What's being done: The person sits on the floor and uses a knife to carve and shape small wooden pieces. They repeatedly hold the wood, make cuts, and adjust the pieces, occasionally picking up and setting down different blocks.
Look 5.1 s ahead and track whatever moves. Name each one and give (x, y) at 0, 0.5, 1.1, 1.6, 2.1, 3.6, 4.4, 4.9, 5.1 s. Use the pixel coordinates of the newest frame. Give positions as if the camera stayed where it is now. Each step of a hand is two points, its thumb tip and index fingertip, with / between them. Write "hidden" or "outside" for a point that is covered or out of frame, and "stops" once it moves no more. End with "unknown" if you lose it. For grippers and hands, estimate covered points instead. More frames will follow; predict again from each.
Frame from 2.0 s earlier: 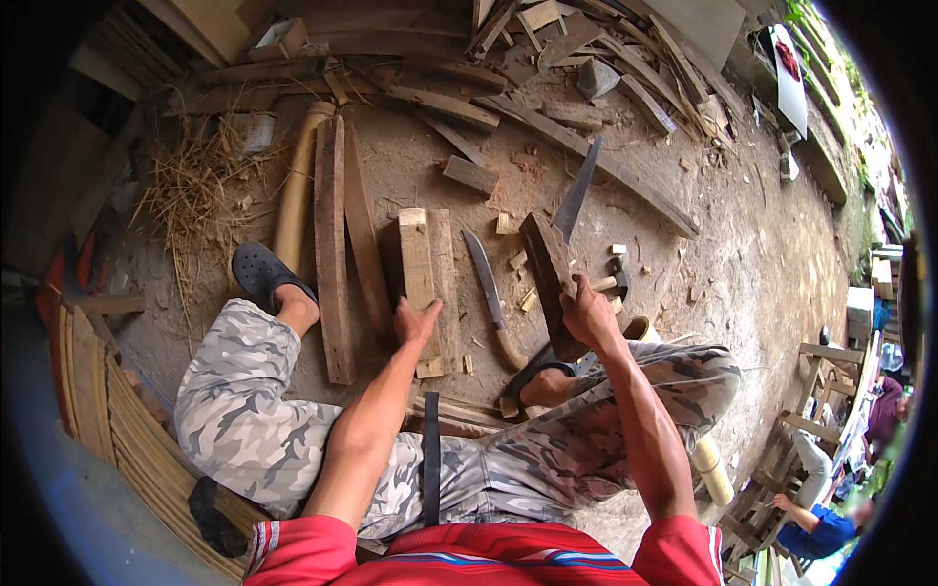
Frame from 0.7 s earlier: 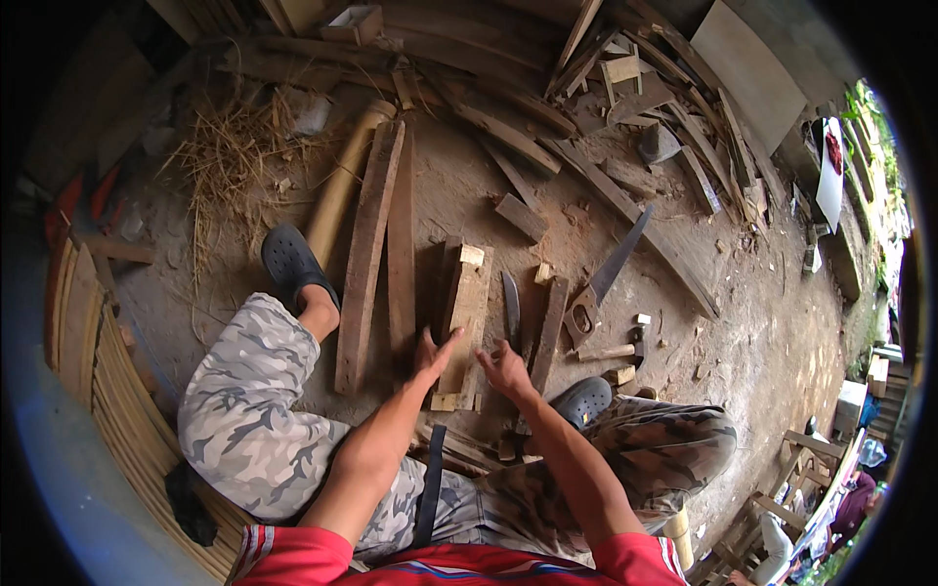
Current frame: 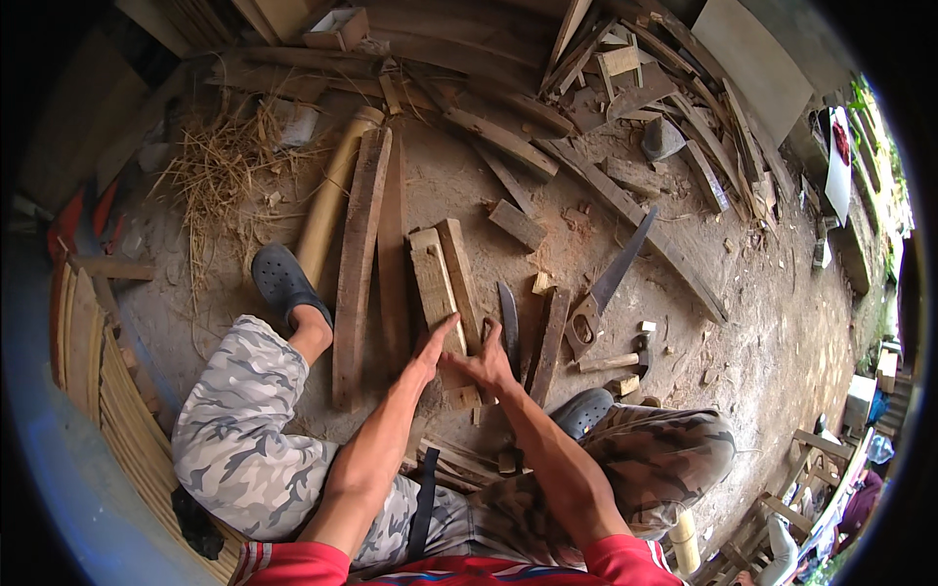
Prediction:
pale wooden block with tenon ends: (437, 300) (475, 175) (536, 202) stops
thick light brown wooden block: (462, 286) (482, 147) (533, 138) stops
long light brown plank: (359, 264) (359, 264) (359, 264) (370, 253) (378, 266) (417, 274) (409, 272) stops
long dark brown plank: (393, 261) (393, 261) (393, 261) (402, 267) (431, 250) (454, 265) stops
left hand: (457, 316)/(455, 319) (510, 188)/(507, 197) (374, 317)/(340, 291) (386, 330)/(350, 307) (404, 332)/(369, 301) (456, 356)/(410, 330) (441, 342)/(415, 336) (442, 348)/(414, 319) (456, 362)/(455, 342)
right hand: (448, 357)/(491, 318) (529, 219)/(537, 169) (503, 337)/(508, 325) (397, 371)/(435, 350) (470, 358)/(491, 344) (469, 396)/(490, 375) (466, 378)/(492, 356) (488, 362)/(493, 361) (494, 370)/(495, 363)

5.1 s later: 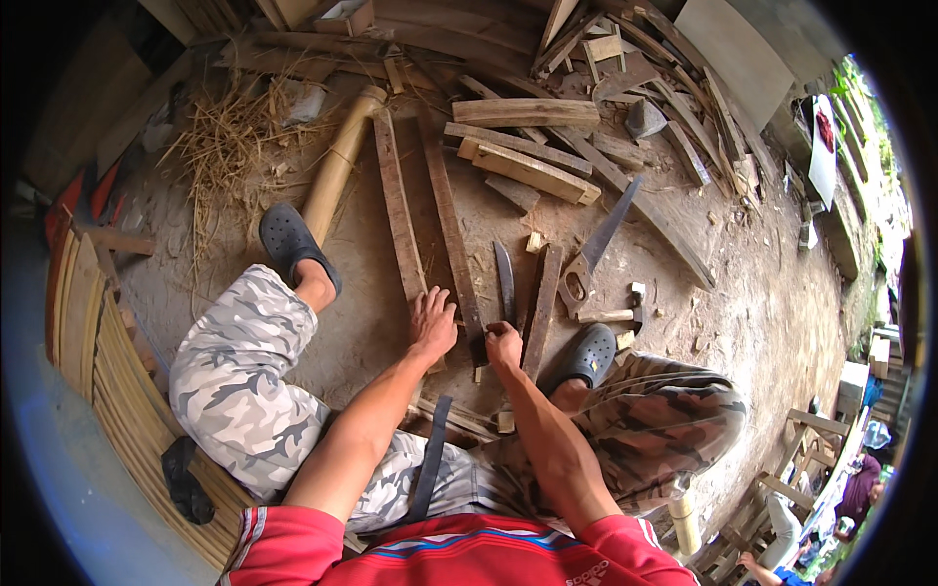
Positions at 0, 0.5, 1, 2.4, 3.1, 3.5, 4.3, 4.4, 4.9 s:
long light brown plank: (403, 234) (403, 234) (403, 234) (421, 236) (423, 238) (424, 238) (404, 238) stops
long dark brown plank: (451, 231) (451, 240) (453, 233) (444, 241) (445, 243) (445, 243) (427, 243) stops
left hand: (453, 324)/(451, 304) (442, 296)/(438, 295) (422, 308)/(388, 296) (445, 314)/(415, 292) (451, 334)/(418, 304) (452, 332)/(419, 304) (445, 332)/(390, 296) (446, 333)/(391, 295) (449, 340)/(396, 301)
right hand: (490, 333)/(491, 327) (481, 386)/(484, 381) (469, 335)/(490, 328) (456, 363)/(473, 321) (452, 378)/(464, 329) (451, 371)/(467, 331) (470, 383)/(470, 378) (470, 370)/(471, 362) (470, 348)/(460, 337)

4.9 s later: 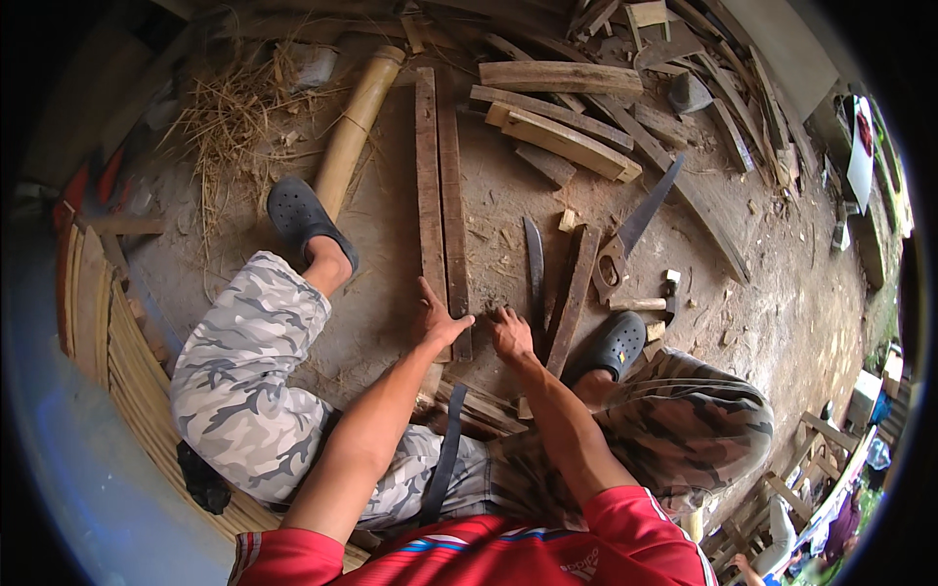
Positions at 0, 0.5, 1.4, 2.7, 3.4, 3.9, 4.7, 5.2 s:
long light brown plank: (429, 209) (430, 210) (432, 210) (429, 212) (413, 193) (415, 201) stops
long dark brown plank: (453, 217) (455, 213) (456, 207) (486, 197) (479, 178) (486, 197) stops
left hand: (471, 319)/(415, 277) (468, 319)/(416, 275) (458, 314)/(421, 283) (459, 313)/(421, 290) (447, 292)/(414, 273) (445, 296)/(412, 275) (463, 286)/(454, 269) (481, 314)/(478, 319)
right hand: (493, 327)/(483, 315) (509, 299)/(513, 300) (445, 347)/(481, 308) (506, 315)/(521, 310) (488, 290)/(511, 272) (479, 303)/(511, 297) (476, 334)/(502, 323) (476, 340)/(499, 327)

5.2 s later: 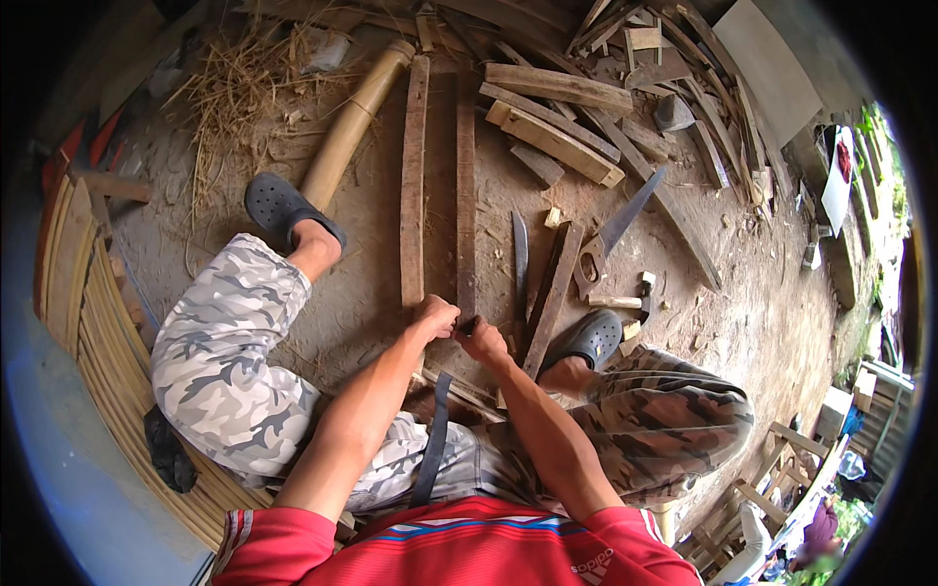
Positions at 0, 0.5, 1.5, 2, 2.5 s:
long dark brown plank: (466, 198) (477, 200) (457, 200) (440, 202) (453, 196)
left hand: (458, 311)/(455, 316) (459, 298)/(458, 310) (464, 290)/(433, 287) (441, 305)/(426, 298) (459, 315)/(442, 275)
right hand: (452, 336)/(475, 325) (472, 332)/(489, 316) (569, 280)/(562, 284) (599, 290)/(598, 304) (621, 291)/(618, 297)

